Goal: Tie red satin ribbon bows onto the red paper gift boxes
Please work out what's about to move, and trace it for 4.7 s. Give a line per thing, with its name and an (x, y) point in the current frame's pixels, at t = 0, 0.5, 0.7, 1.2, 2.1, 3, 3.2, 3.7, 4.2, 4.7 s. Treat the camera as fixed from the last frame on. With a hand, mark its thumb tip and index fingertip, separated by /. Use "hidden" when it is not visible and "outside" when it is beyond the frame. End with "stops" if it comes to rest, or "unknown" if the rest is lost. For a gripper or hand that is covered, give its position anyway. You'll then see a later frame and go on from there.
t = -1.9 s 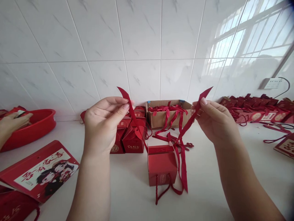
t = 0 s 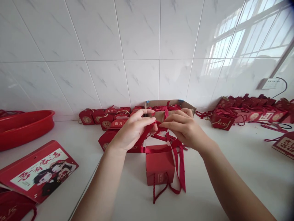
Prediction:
small red gift box with cord handle: (160, 166) (160, 166) (160, 166) (160, 166) (160, 166) (161, 168) (161, 168) (164, 168) (165, 166) (162, 177)
wide red satin bow ribbon: (156, 128) (162, 131) (166, 149) (164, 150) (161, 157) (161, 159) (160, 158) (162, 156) (163, 146) (161, 154)
left hand: (156, 117)/(156, 112) (135, 121)/(130, 100) (118, 150)/(123, 126) (113, 162)/(125, 146) (148, 159)/(144, 157) (157, 161)/(148, 160) (157, 164)/(145, 162) (144, 170)/(142, 171) (156, 152)/(159, 143) (157, 157)/(163, 159)
right hand: (169, 124)/(160, 129) (193, 129)/(188, 128) (202, 144)/(202, 149) (207, 159)/(212, 166) (182, 150)/(181, 152) (166, 153)/(176, 160) (168, 155)/(180, 158) (181, 153)/(184, 162) (166, 149)/(172, 155) (163, 161)/(169, 159)

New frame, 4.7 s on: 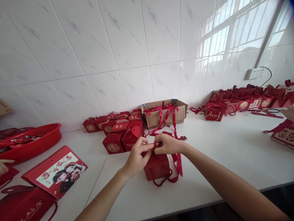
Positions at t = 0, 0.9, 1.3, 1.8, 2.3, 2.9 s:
small red gift box with cord handle: (157, 165) (156, 165) (155, 166) (154, 168) (154, 170) (150, 176)
wide red satin bow ribbon: (155, 146) (154, 149) (156, 153) (154, 153) (154, 156) (154, 159)
left hand: (151, 149)/(157, 150) (147, 150)/(142, 154) (152, 157)/(148, 154) (149, 155)/(139, 156) (151, 159)/(137, 158) (152, 158)/(134, 160)
right hand: (156, 152)/(162, 149) (164, 154)/(168, 155) (167, 158)/(170, 158) (165, 156)/(168, 157) (166, 158)/(169, 158) (166, 167)/(168, 167)

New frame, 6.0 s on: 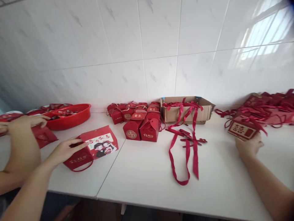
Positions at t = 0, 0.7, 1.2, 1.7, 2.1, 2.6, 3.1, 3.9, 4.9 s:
small red gift box with cord handle: (243, 128) (249, 125) (238, 125) stops
wide red satin bow ribbon: (250, 119) (259, 117) (242, 115) stops
red gift box with cartoon couple: (101, 142) (127, 137) (149, 136) (172, 151) (170, 151) (163, 145) (158, 140) (158, 140) (156, 137)
short red ribbon strip: hidden hidden hidden hidden hidden (192, 139) (193, 139) (192, 131) (222, 128)
long red satin ribbon: (195, 147) (195, 147) (195, 147) (195, 147) (195, 147) (195, 147) (195, 147) (195, 147) (208, 109)
left hand: (91, 143)/(87, 144) (122, 132)/(118, 127) (154, 129)/(148, 118) (170, 140)/(168, 140) (167, 141)/(168, 140) (160, 136)/(159, 134) (155, 131)/(154, 129) (155, 133)/(154, 128) (167, 156)/(172, 146)
right hand: (235, 138)/(259, 132) (238, 135)/(264, 123) (198, 120)/(198, 108) (178, 139)/(178, 139) (191, 129)/(182, 131) (201, 138)/(204, 138) (201, 141)/(200, 140) (201, 131)/(198, 131) (236, 113)/(233, 113)

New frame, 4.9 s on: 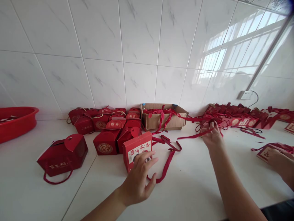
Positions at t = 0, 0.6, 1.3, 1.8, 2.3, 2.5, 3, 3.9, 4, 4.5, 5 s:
red gift box with cartoon couple: (138, 152) (138, 152) (138, 152) (138, 152) (140, 153) (142, 159) (153, 167) (159, 169) (159, 169) (157, 168) (157, 171)
short red ribbon strip: (198, 135) (175, 135) (154, 191) (162, 196) (147, 184) (155, 162) (152, 166) (152, 175) (153, 175) (156, 173) (157, 173)
long red satin ribbon: (188, 118) (177, 138) stops
left hand: (152, 173)/(158, 161) (151, 171)/(158, 164) (156, 172)/(159, 173) (162, 177)/(160, 180) (136, 148)/(122, 135) (139, 149)/(128, 135) (147, 156)/(149, 155) (152, 167)/(155, 165) (151, 168)/(155, 167) (151, 171)/(156, 169) (150, 164)/(153, 161)
right hand: (207, 122)/(205, 122) (185, 136)/(185, 135) (160, 177)/(160, 175) (165, 186)/(162, 182) (160, 170)/(159, 170) (159, 161)/(158, 160) (164, 158)/(159, 161) (159, 166)/(163, 150) (160, 168)/(165, 152) (161, 167)/(163, 161) (161, 162)/(163, 153)

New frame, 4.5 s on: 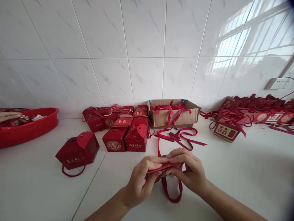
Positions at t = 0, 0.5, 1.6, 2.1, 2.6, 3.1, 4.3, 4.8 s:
red gift box with cartoon couple: (164, 169) (164, 172) (163, 172) (164, 173) (164, 174) (173, 165) (175, 166) (172, 168)
short red ribbon strip: (163, 175) (164, 174) (161, 174) (160, 175) (159, 173) (163, 161) (165, 171) (161, 169)
left hand: (157, 173)/(163, 171) (156, 165)/(159, 161) (156, 162)/(158, 161) (156, 164)/(159, 161) (159, 170)/(160, 166) (163, 166)/(156, 157) (165, 169)/(176, 162) (168, 167)/(176, 161)
right hand: (168, 170)/(170, 163) (169, 163)/(170, 154) (173, 164)/(169, 169) (171, 165)/(169, 166) (170, 165)/(171, 164) (174, 151)/(183, 154) (175, 171)/(183, 172) (173, 175)/(180, 175)

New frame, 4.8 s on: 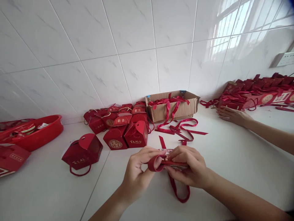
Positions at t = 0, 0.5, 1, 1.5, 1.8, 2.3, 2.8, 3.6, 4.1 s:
red gift box with cartoon couple: (170, 161) (171, 160) (166, 158) (167, 156) (165, 156) (167, 155) (167, 152) (272, 107) (272, 107)
short red ribbon strip: (155, 163) (159, 169) (158, 167) (158, 170) (158, 167) (158, 165) (160, 139) hidden hidden
left hand: (162, 161)/(170, 154) (164, 168)/(174, 160) (159, 169)/(164, 164) (160, 168)/(162, 167) (160, 165)/(157, 155) (159, 161)/(158, 154) (155, 150)/(146, 135) (159, 150)/(154, 136) (159, 153)/(158, 140)
right hand: (168, 167)/(174, 167) (169, 167)/(175, 167) (169, 165)/(171, 167) (171, 166)/(172, 172) (172, 164)/(172, 169) (171, 164)/(170, 169) (167, 158)/(168, 140) (212, 121)/(222, 116) (201, 128)/(198, 126)

